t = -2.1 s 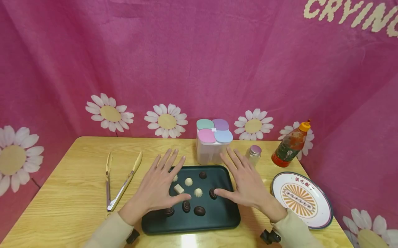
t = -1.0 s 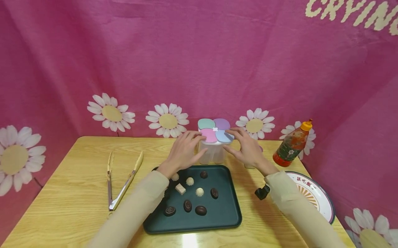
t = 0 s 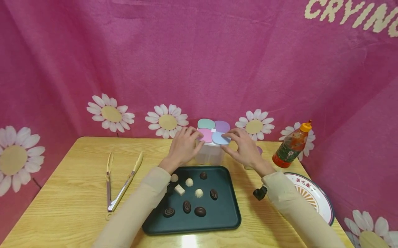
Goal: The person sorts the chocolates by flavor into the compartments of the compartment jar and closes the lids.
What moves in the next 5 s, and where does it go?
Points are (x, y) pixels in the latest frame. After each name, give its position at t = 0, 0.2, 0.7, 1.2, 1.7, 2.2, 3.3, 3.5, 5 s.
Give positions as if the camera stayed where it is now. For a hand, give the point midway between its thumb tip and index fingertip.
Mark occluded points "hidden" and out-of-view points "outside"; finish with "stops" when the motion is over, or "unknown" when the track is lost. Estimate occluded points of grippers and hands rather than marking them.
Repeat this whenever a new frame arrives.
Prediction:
light blue flip lid: (221, 138) (218, 139) (211, 139) (208, 139) (208, 138) (209, 138) (210, 137) (210, 137) (210, 126)
left hand: (205, 139) (203, 138) (199, 134) (198, 135) (207, 142) (207, 141) (208, 139) (208, 139) (206, 127)
right hand: (223, 141) (222, 142) (217, 143) (214, 144) (214, 144) (215, 143) (215, 140) (215, 140) (219, 127)

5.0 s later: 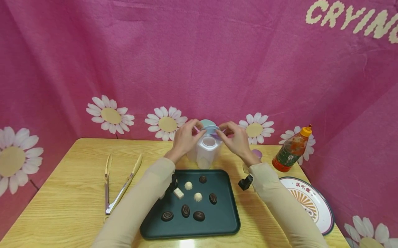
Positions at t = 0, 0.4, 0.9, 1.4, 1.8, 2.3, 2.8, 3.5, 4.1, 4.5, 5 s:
metal tongs with cream tips: (116, 185) (116, 185) (116, 185) (116, 185) (116, 187) (116, 187) (117, 186) (114, 181) (115, 181) (124, 188) (129, 201)
left hand: (206, 130) (198, 132) (167, 149) (136, 167) (121, 182) (122, 191) (125, 188) (120, 184) (120, 179) (127, 185) (131, 200)

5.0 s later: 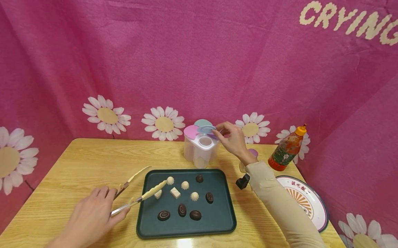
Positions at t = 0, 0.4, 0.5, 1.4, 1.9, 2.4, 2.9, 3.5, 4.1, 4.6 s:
metal tongs with cream tips: (123, 198) (127, 206) (128, 207) (128, 201) (137, 179) (158, 159) (175, 152) (175, 151) (154, 166) (140, 181)
heart-shaped white chocolate: (158, 194) (158, 194) (158, 194) (159, 184) (171, 160) (191, 143) (206, 138) (202, 150) (198, 162) (198, 162)
left hand: (128, 200) (129, 210) (129, 211) (130, 203) (141, 179) (161, 161) (178, 152) (178, 152) (157, 167) (143, 182)

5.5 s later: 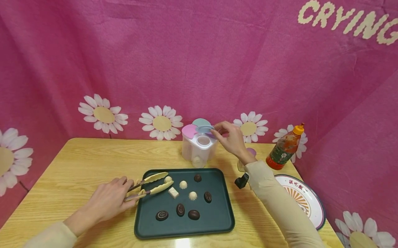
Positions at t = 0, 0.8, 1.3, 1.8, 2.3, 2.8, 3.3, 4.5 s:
metal tongs with cream tips: (137, 190) (141, 182) (150, 163) (167, 153) (173, 148) (173, 148) (159, 159) (141, 201)
round white chocolate: (168, 179) (171, 170) (182, 149) (199, 139) (203, 136) hidden hidden hidden
left hand: (140, 192) (142, 184) (150, 166) (167, 156) (174, 151) (174, 150) (160, 160) (143, 201)

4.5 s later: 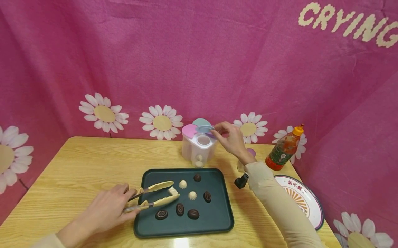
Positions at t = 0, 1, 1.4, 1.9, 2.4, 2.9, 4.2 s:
metal tongs with cream tips: (141, 200) (139, 198) (141, 191) (146, 177) (160, 159) (170, 149) (157, 155)
rectangular white chocolate: (173, 192) (171, 188) (173, 180) (181, 165) (194, 147) (203, 137) hidden
left hand: (143, 200) (141, 200) (142, 193) (148, 177) (159, 162) (170, 151) (158, 157)

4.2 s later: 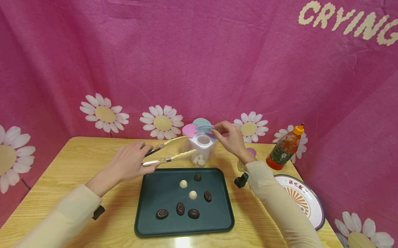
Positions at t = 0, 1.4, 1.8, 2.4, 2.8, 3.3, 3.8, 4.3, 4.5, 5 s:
metal tongs with cream tips: (157, 155) (150, 188) (153, 189) (154, 190) (153, 187) (157, 172) (166, 155) (172, 146) stops
round white chocolate: (183, 184) (183, 184) (183, 184) (184, 183) (185, 179) (190, 162) (199, 143) (203, 136) stops
left hand: (159, 157) (152, 187) (154, 189) (154, 190) (154, 186) (158, 172) (166, 157) (171, 147) stops

